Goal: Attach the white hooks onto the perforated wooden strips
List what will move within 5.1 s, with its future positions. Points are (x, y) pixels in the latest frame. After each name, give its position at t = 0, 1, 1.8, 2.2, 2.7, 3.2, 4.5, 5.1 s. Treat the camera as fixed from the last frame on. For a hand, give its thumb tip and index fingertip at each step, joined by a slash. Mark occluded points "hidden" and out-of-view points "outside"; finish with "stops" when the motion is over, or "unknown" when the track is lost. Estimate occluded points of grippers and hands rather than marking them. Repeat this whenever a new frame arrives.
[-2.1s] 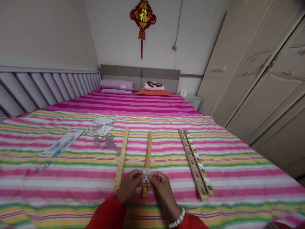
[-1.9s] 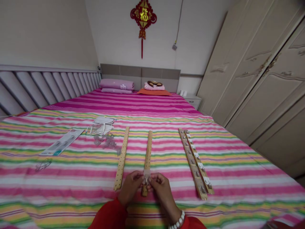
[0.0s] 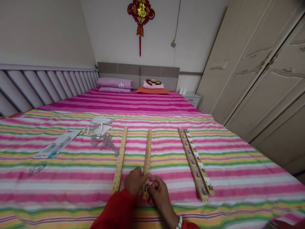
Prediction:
clear adhesive hook: (116, 152) (116, 152) (116, 152) (116, 152) (115, 152) hidden (149, 176) (150, 172)
left hand: (147, 174)/(141, 177) (146, 172)/(141, 176) (147, 172)/(143, 177) (125, 153)/(120, 157) (119, 151)/(115, 156) unknown
right hand: (146, 182)/(151, 183) (143, 189)/(141, 213) (145, 194)/(141, 207) unknown

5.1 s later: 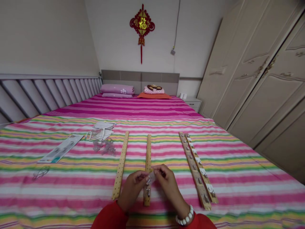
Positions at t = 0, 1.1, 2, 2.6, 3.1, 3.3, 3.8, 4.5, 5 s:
clear adhesive hook: (150, 177) (148, 170) (148, 172) (148, 175) stops
clear adhesive hook: hidden hidden hidden hidden hidden hidden (111, 150) (137, 165) (146, 169)
left hand: (150, 177)/(150, 176) (147, 169)/(146, 170) (146, 173)/(145, 172) (146, 175)/(149, 172) (147, 175)/(147, 167) (132, 163)/(132, 159) (112, 153)/(113, 156) (133, 166)/(133, 165) (145, 172)/(145, 174)
right hand: (154, 170)/(153, 171) (151, 166)/(152, 163) (151, 170)/(151, 168) (150, 169)/(153, 168) (149, 161)/(154, 169) (151, 160)/(155, 170) (152, 161)/(154, 170) (149, 168)/(150, 163) (150, 165)/(149, 165)

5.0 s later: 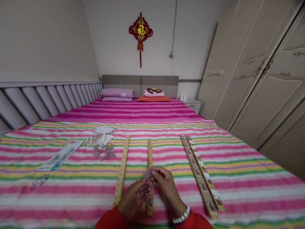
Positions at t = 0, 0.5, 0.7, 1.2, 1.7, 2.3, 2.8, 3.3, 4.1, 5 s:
clear adhesive hook: (148, 175) (151, 176) (151, 166) (150, 164) (150, 165) (150, 167) stops
clear adhesive hook: hidden hidden hidden hidden hidden hidden hidden hidden (109, 150) (101, 157)
left hand: (147, 179)/(147, 181) (150, 175)/(149, 175) (151, 167)/(148, 167) (150, 165)/(148, 166) (149, 168)/(148, 167) (150, 168)/(146, 165) (150, 170)/(152, 164) (150, 169)/(150, 162) (114, 155)/(115, 153) (99, 160)/(97, 161)
right hand: (152, 171)/(151, 171) (153, 170)/(152, 168) (154, 164)/(154, 162) (152, 163)/(153, 164) (152, 166)/(153, 165) (152, 167)/(153, 163) (153, 168)/(148, 161) (152, 165)/(150, 160) (154, 166)/(152, 163) (154, 165)/(152, 165)

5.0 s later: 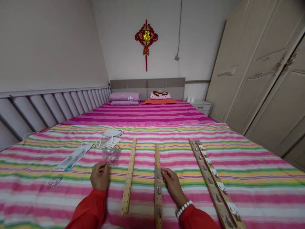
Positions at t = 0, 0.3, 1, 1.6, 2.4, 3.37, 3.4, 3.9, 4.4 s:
clear adhesive hook: (109, 160) (109, 160) (123, 166) (151, 173) (157, 168) (157, 165) stops
left hand: (107, 163)/(105, 163) (108, 163)/(105, 163) (120, 168)/(118, 167) (146, 173)/(144, 160) (159, 169)/(156, 168) (157, 163)/(156, 162) stops
right hand: (162, 171)/(160, 170) (162, 171)/(160, 170) (163, 170)/(161, 170) (155, 177)/(157, 171) (162, 167)/(162, 169) (160, 162)/(162, 166) (160, 162)/(162, 166) (160, 163)/(162, 167) (159, 163)/(160, 163)

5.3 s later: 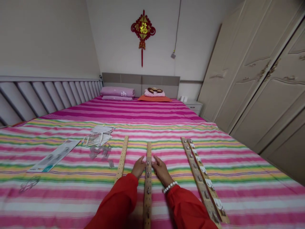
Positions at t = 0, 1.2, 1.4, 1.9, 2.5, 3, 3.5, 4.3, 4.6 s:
clear adhesive hook: (111, 163) (109, 164) (114, 161) (143, 169) (149, 169) (152, 159) (150, 155) stops
left hand: (149, 164)/(148, 156) (113, 163)/(109, 168) (114, 161)/(113, 164) (138, 171)/(141, 173) (147, 164)/(146, 162) (151, 157)/(149, 156) stops
right hand: (151, 161)/(150, 156) (154, 166)/(154, 171) (155, 166)/(154, 170) (148, 170)/(148, 173) (151, 166)/(151, 172) (154, 154)/(155, 160) (152, 153)/(154, 155) stops

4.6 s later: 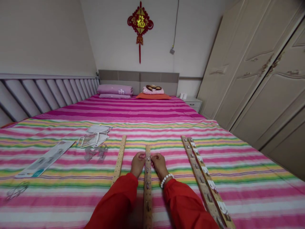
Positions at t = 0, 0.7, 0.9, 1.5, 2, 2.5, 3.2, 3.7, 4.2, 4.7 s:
perforated wooden strip: (148, 188) (148, 188) (148, 188) (148, 187) (148, 188) (147, 190) (148, 199) stops
clear adhesive hook: (148, 157) (146, 160) (146, 160) (148, 160) (148, 160) (146, 178) stops
clear adhesive hook: hidden hidden hidden hidden hidden hidden hidden (98, 158) (98, 158) (115, 166)
left hand: (147, 158)/(146, 155) (149, 159)/(151, 155) (150, 159)/(151, 154) (151, 161)/(150, 153) (149, 162)/(149, 152) (151, 161)/(152, 160) unknown
right hand: (150, 155)/(153, 157) (151, 158)/(147, 153) (150, 158)/(146, 154) (147, 160)/(146, 153) (150, 161)/(148, 153) (149, 161)/(147, 160) (150, 169)/(148, 168) (150, 169)/(149, 167) (151, 169)/(149, 167) (154, 168)/(153, 167)

